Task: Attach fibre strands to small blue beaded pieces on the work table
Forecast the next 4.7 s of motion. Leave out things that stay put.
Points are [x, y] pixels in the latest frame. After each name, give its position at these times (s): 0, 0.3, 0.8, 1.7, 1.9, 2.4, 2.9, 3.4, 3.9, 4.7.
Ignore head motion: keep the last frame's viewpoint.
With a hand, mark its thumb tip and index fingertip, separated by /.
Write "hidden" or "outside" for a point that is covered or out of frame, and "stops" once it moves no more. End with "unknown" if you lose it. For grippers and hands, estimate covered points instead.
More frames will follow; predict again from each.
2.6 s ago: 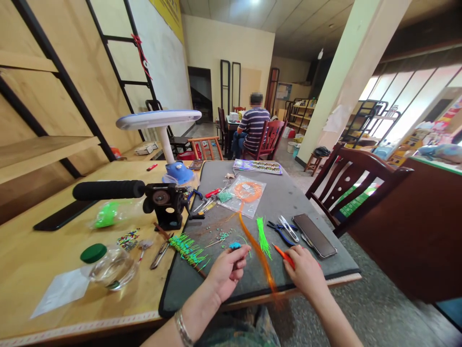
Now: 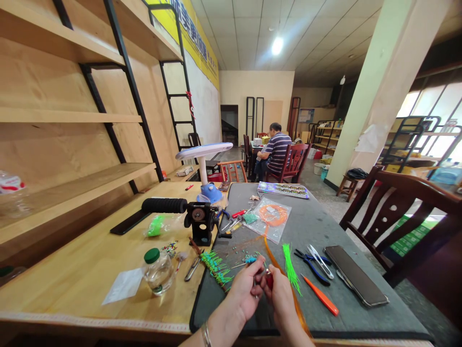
red lighter: [269, 280] [270, 280] [269, 280] [269, 280] [269, 280] [269, 280] [269, 280] [272, 288] [270, 292] [266, 299]
right hand: [269, 264]/[266, 282] [269, 264]/[265, 280] [269, 265]/[264, 280] [269, 265]/[266, 282] [268, 265]/[266, 281] [269, 265]/[265, 281] [269, 264]/[265, 282] [273, 268]/[265, 295] [262, 285]/[264, 307] [264, 283]/[261, 289]

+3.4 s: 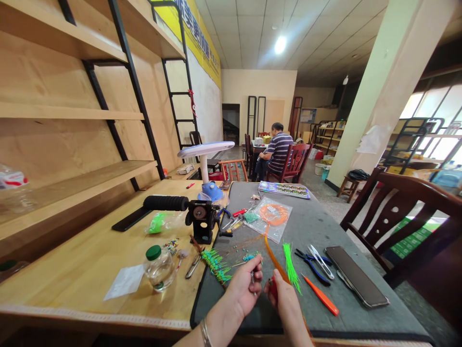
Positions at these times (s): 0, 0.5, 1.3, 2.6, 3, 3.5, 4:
red lighter: [273, 287] [271, 291] [267, 297] [267, 297] [263, 295] [271, 285] [270, 282]
left hand: [258, 256]/[259, 260] [260, 256]/[259, 262] [261, 260]/[254, 268] [264, 267]/[259, 271] [259, 263]/[256, 268] [256, 258]/[256, 265] [255, 261]/[255, 265]
right hand: [274, 268]/[265, 294] [263, 284]/[264, 305] [265, 282]/[261, 288] [266, 276]/[266, 287] [271, 297]/[266, 302] [269, 265]/[260, 287] [262, 284]/[262, 285]

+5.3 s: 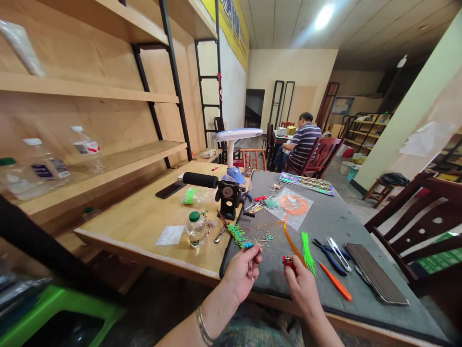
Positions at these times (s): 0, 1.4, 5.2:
small blue beaded piece with thin strand: [248, 245] [251, 263] [255, 273]
red lighter: [289, 263] [275, 300] [272, 300]
left hand: [260, 244]/[259, 247] [264, 264]/[265, 271] [270, 275]/[269, 282]
right hand: [284, 264]/[282, 267] [274, 289]/[266, 293] [274, 276]/[264, 297]

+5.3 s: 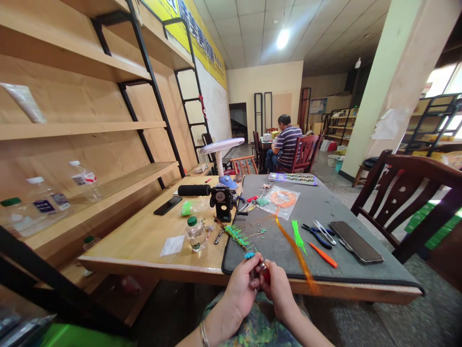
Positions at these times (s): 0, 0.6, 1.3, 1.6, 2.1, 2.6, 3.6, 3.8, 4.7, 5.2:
red lighter: [266, 275] [266, 275] [266, 275] [266, 275] [266, 275] [267, 275] [271, 245] [280, 249] stops
left hand: [261, 254]/[262, 261] [261, 255]/[262, 262] [261, 254]/[261, 262] [261, 254]/[261, 262] [260, 255]/[261, 262] [257, 255]/[258, 260] [252, 253]/[249, 258] [253, 254]/[251, 259] [257, 256]/[257, 262] [255, 256]/[255, 261]
right hand: [266, 256]/[262, 276] [266, 257]/[263, 277] [265, 257]/[262, 276] [266, 257]/[262, 275] [266, 256]/[262, 276] [265, 254]/[262, 274] [267, 250]/[265, 249] [261, 256]/[258, 261] [257, 260]/[258, 269] [255, 259]/[258, 268]

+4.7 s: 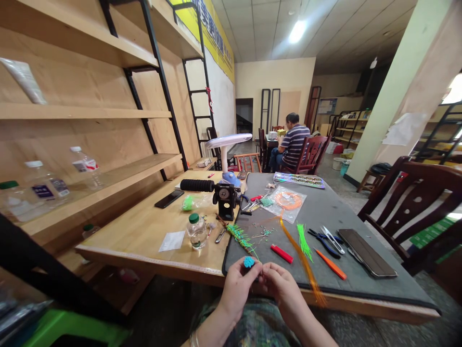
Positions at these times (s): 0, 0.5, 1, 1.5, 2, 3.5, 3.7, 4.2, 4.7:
small blue beaded piece with thin strand: [248, 262] [247, 262] [248, 263] [262, 264] [277, 248] [265, 233] [263, 231] [264, 248] [281, 257]
left hand: [262, 262]/[261, 268] [260, 262]/[260, 267] [261, 265]/[260, 269] [274, 267]/[273, 267] [276, 250]/[279, 253] [269, 233]/[271, 237] [267, 231]/[270, 235] [269, 248]/[271, 254] [284, 257]/[286, 262]
right hand: [262, 267]/[263, 276] [260, 265]/[262, 275] [261, 269]/[264, 276] [296, 259]/[288, 256] [295, 248]/[290, 248] [291, 257]/[293, 257] [291, 265]/[291, 264] [295, 289]/[292, 293] [293, 263]/[289, 266]

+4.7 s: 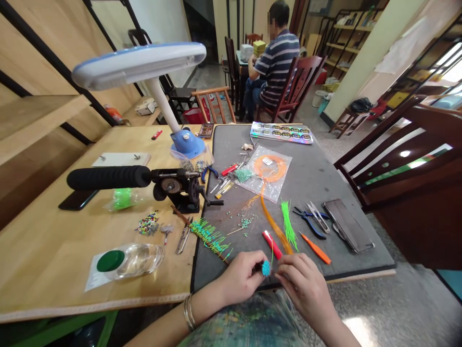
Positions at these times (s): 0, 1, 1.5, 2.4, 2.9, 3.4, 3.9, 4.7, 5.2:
small blue beaded piece with thin strand: [266, 269] [248, 245] [240, 241] [235, 237] stops
left hand: [270, 271]/[272, 276] [261, 249]/[257, 252] [253, 245]/[249, 249] [247, 237]/[245, 244] stops
right hand: [280, 272]/[276, 274] [260, 246]/[258, 246] [258, 249]/[259, 256] [245, 253]/[247, 262] stops

